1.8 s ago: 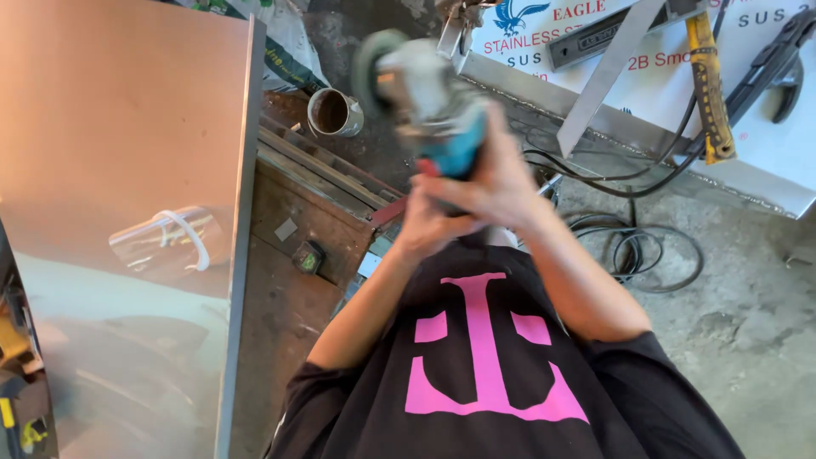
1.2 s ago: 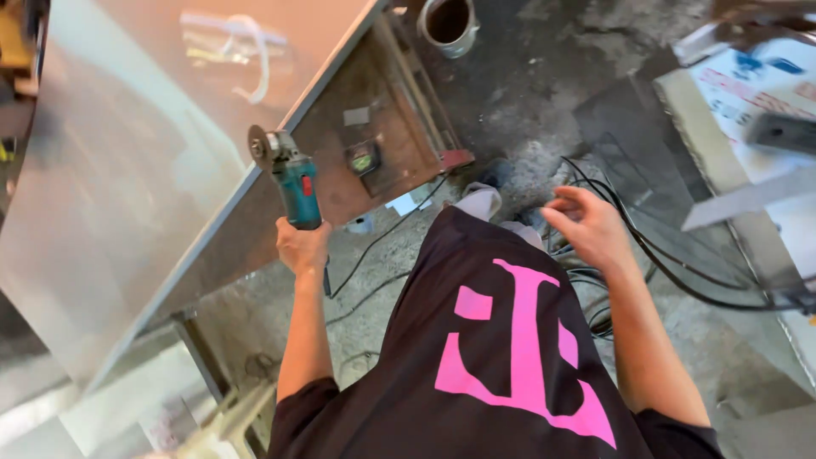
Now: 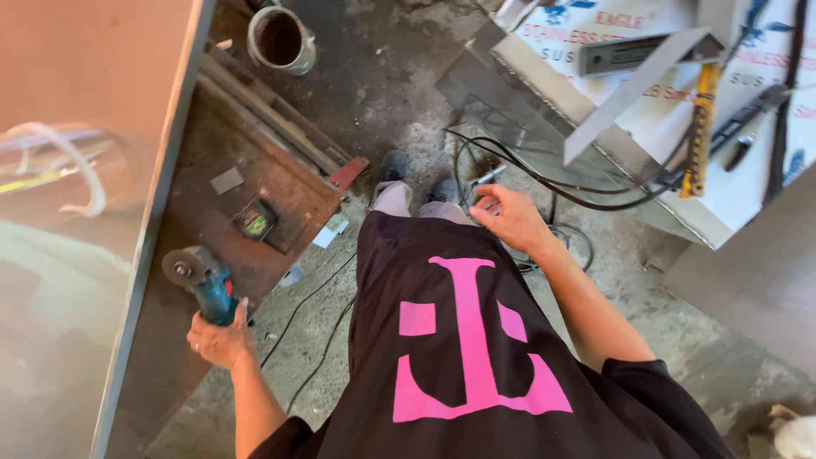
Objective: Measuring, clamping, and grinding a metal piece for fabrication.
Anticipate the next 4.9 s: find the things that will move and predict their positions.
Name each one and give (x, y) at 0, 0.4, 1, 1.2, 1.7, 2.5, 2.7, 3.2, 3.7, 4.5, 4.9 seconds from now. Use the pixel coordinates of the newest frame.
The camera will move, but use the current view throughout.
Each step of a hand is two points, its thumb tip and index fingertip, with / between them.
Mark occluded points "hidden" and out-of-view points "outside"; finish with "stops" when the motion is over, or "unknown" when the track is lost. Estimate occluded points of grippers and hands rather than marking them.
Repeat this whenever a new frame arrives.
teal angle grinder: (213, 297) (221, 291) (243, 320) stops
pointed steel strip: (627, 93) (627, 93) (632, 97) (658, 96) (651, 89) (698, 152) (666, 247) (435, 255) (449, 216) (448, 183) (450, 159)
try square with dark handle: (644, 54) (644, 54) (644, 54) (644, 54) (683, 31) outside hidden hidden outside (505, 40) (502, 53)
left hand: (246, 302)/(198, 311) (239, 271)/(217, 284) (342, 222)/(335, 236) (394, 168)/(384, 179) outside outside outside unknown
right hand: (475, 210)/(481, 191) (617, 93)/(653, 95) (626, 80)/(646, 95) (648, 82)/(653, 84) (649, 62)/(648, 84) (711, 75)/(699, 117) (668, 179)/(654, 189) (449, 235)/(436, 237) (457, 203)/(442, 202) (457, 171)/(447, 171) (447, 151)/(436, 154)

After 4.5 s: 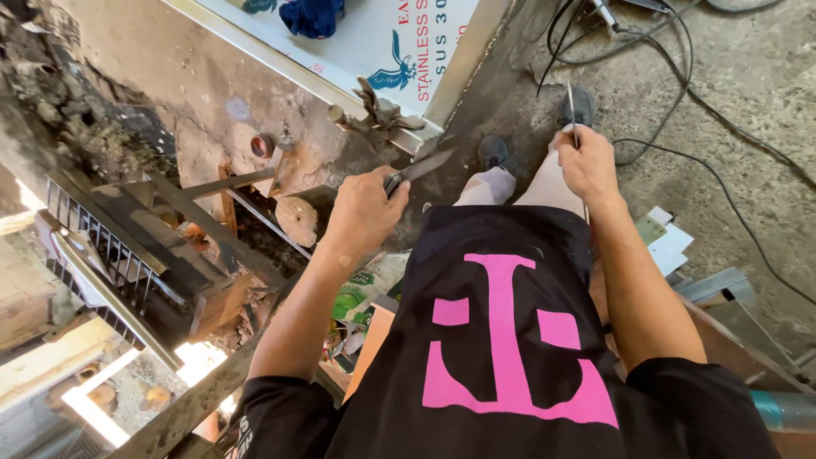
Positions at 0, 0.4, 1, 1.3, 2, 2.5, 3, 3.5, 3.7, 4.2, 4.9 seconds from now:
pointed steel strip: (578, 143) (548, 141) (497, 155) (481, 154) (494, 145) (497, 145) (463, 185) (463, 177) stops
try square with dark handle: (408, 175) (414, 171) (410, 174) (405, 176) (399, 188) (397, 187) (397, 188) (378, 181) (377, 181) (371, 212) (366, 211)
left hand: (407, 183)/(399, 177) (416, 181)/(406, 178) (412, 183)/(400, 181) (408, 185)/(397, 184) (399, 200)/(386, 197) (399, 197)/(389, 200) (401, 197)/(381, 202) (400, 194)/(383, 197) (397, 196)/(376, 193) (381, 212)/(399, 211) (422, 184)/(412, 188)
right hand: (562, 136)/(562, 145) (537, 149)/(543, 157) (483, 154)/(482, 165) (464, 159)/(463, 162) (472, 143)/(471, 146) (474, 143)/(472, 146) (446, 152)/(445, 154) stops

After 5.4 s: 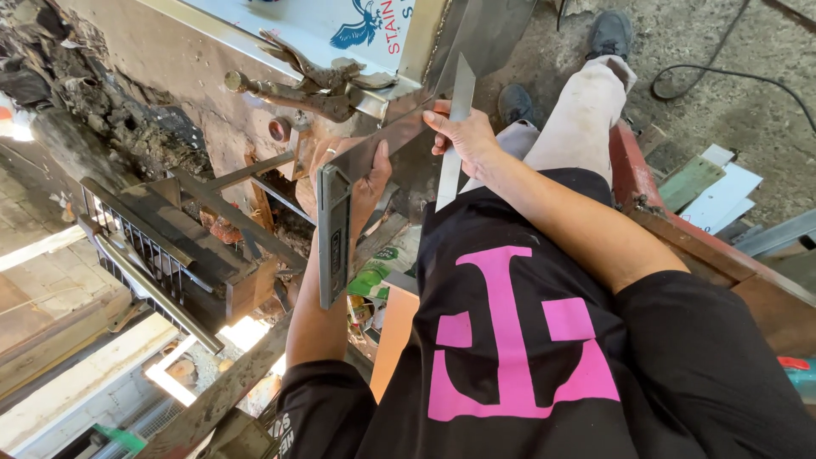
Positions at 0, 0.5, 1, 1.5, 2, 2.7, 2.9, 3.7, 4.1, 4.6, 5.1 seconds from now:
pointed steel strip: (455, 133) (455, 134) (457, 131) (458, 133) (459, 134) (459, 133) (460, 133) (458, 131) (460, 132) (439, 135) (430, 131)
left hand: (383, 142)/(377, 146) (389, 144)/(384, 152) (384, 152)/(382, 141) (369, 156)/(374, 137) (393, 151)/(390, 151) (391, 146)/(391, 158) (394, 155)/(390, 149) (348, 151)/(368, 135) (390, 150)/(384, 147) (386, 136)/(384, 150) (387, 137)/(385, 146)
right hand: (428, 115)/(434, 106) (427, 116)/(434, 110) (429, 114)/(436, 107) (429, 114)/(434, 108) (429, 117)/(433, 111) (429, 114)/(434, 109) (429, 115)/(433, 110) (427, 113)/(433, 109) (429, 114)/(436, 109) (433, 142)/(435, 133) (423, 138)/(425, 131)

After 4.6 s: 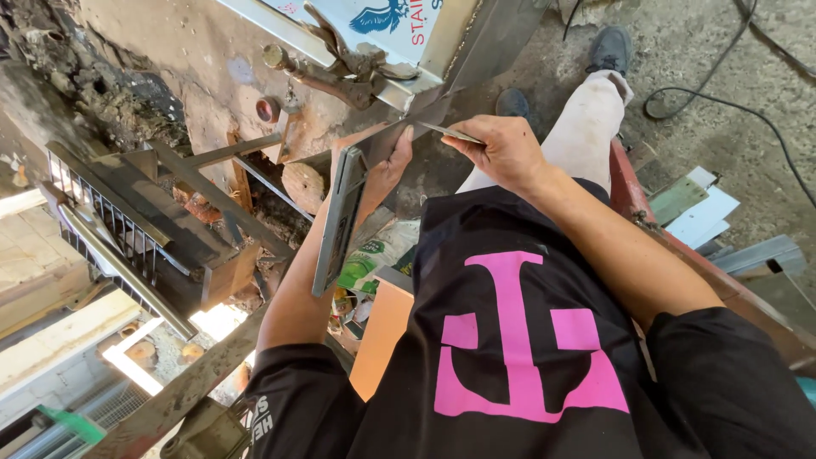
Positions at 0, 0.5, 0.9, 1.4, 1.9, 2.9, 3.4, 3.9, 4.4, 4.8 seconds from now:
pointed steel strip: (456, 134) (447, 129) (482, 122) (450, 119) (446, 122) (460, 178) (457, 217) (543, 111) outside outside
try square with dark handle: (352, 172) (353, 172) (356, 174) (355, 171) (355, 173) (368, 231) (385, 239) outside outside outside
left hand: (408, 130)/(403, 144) (408, 131)/(402, 140) (408, 131)/(405, 144) (409, 129)/(403, 137) (408, 130)/(402, 137) (420, 203)/(419, 200) (433, 234)/(434, 225) (363, 209)/(364, 206) (334, 182)/(330, 191) (308, 116)/(293, 104)
right hand: (450, 140)/(452, 131) (441, 135)/(443, 128) (473, 128)/(480, 123) (444, 127)/(454, 119) (441, 129)/(453, 122) (462, 184)/(460, 170) (466, 218)/(463, 191) outside outside unknown

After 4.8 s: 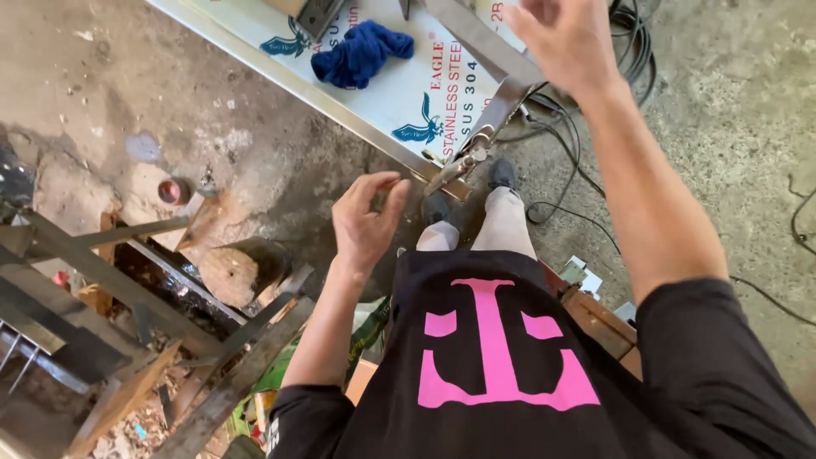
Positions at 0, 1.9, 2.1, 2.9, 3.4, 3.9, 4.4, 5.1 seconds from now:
teal angle grinder: (749, 363) (749, 363) (749, 363) (696, 402) (741, 266) (637, 224) (668, 261) (588, 212)
metal locking pliers: (462, 163) hidden hidden (204, 30) hidden hidden hidden hidden

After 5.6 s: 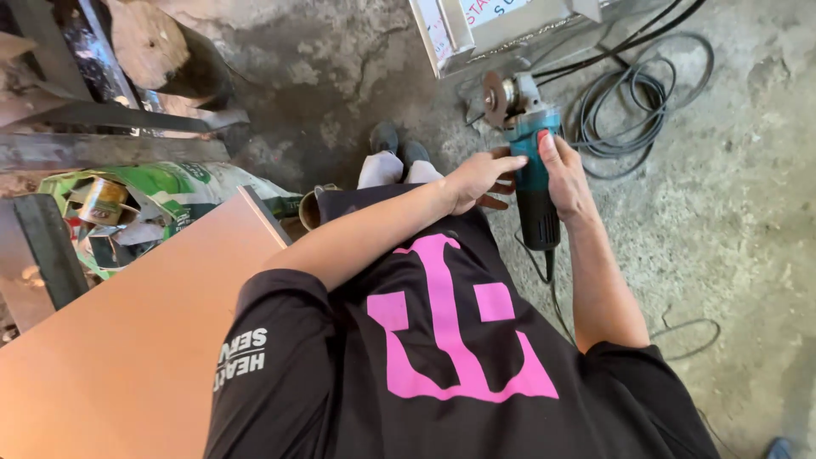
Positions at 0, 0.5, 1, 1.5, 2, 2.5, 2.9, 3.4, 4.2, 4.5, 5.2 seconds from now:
teal angle grinder: (532, 156) (522, 161) (520, 158) (520, 156) (518, 156) (517, 155) (518, 158) (515, 155) stops
left hand: (526, 163)/(529, 162) (509, 149)/(513, 148) (506, 143)/(509, 140) stops
right hand: (546, 135)/(527, 139) (517, 134)/(508, 133) (515, 128)/(505, 130) stops

